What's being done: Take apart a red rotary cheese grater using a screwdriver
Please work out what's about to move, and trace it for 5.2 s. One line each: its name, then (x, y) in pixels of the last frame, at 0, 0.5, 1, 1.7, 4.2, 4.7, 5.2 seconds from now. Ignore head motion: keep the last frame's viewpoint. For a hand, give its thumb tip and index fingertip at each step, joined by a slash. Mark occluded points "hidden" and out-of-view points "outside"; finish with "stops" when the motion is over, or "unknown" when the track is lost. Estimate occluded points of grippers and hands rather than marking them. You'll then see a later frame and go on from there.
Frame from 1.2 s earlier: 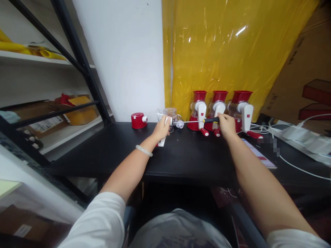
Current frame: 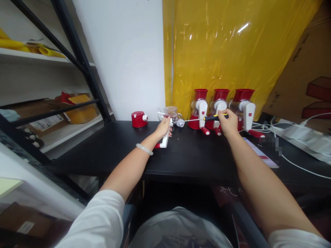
white crank handle with red grip: (166, 134) (165, 127) (165, 131) (166, 133) (166, 134) (165, 125) (165, 130)
left hand: (170, 117)/(171, 122) (169, 117)/(170, 115) (169, 115)/(171, 117) (170, 116)/(171, 119) (170, 116)/(171, 120) (169, 116)/(170, 113) (169, 113)/(170, 117)

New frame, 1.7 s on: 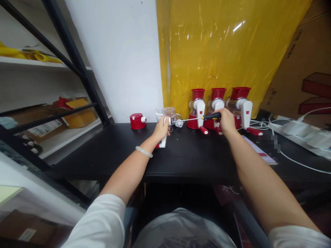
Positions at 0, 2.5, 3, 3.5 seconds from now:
white crank handle with red grip: (165, 134) (165, 135) (164, 126) (164, 131)
right hand: (219, 109)/(215, 114) (214, 109)/(216, 113) (213, 113)/(214, 119) (215, 109)/(217, 115)

